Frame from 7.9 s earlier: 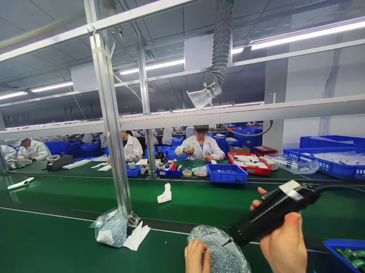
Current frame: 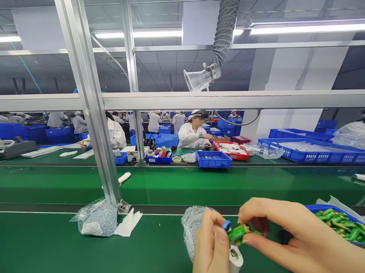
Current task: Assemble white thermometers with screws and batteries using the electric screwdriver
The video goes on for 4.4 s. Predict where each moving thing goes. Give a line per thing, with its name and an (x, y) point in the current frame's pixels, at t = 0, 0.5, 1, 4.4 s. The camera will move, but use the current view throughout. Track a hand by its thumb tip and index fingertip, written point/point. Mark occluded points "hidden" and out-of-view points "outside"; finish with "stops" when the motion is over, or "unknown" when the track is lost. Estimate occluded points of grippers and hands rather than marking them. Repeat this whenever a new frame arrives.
white thermometer: (234, 259) (225, 244) (218, 232) hidden
green batteries: (240, 233) (233, 236) (232, 232) hidden
right hand: (243, 237)/(242, 229) (232, 241)/(224, 224) (228, 234)/(232, 240) outside

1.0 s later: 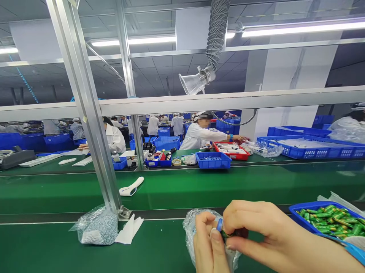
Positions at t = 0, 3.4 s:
left hand: (211, 226)/(216, 221) (209, 233)/(217, 240)
right hand: (229, 237)/(233, 243) outside

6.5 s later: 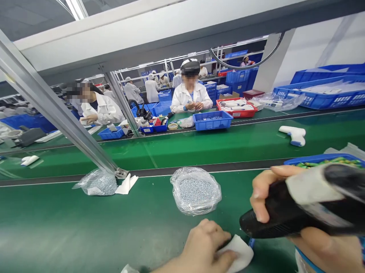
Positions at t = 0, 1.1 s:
black electric screwdriver: (297, 206) (241, 198)
left hand: (237, 248)/(234, 235) outside/(235, 249)
right hand: (298, 222)/(268, 174) (228, 202)/(224, 191)

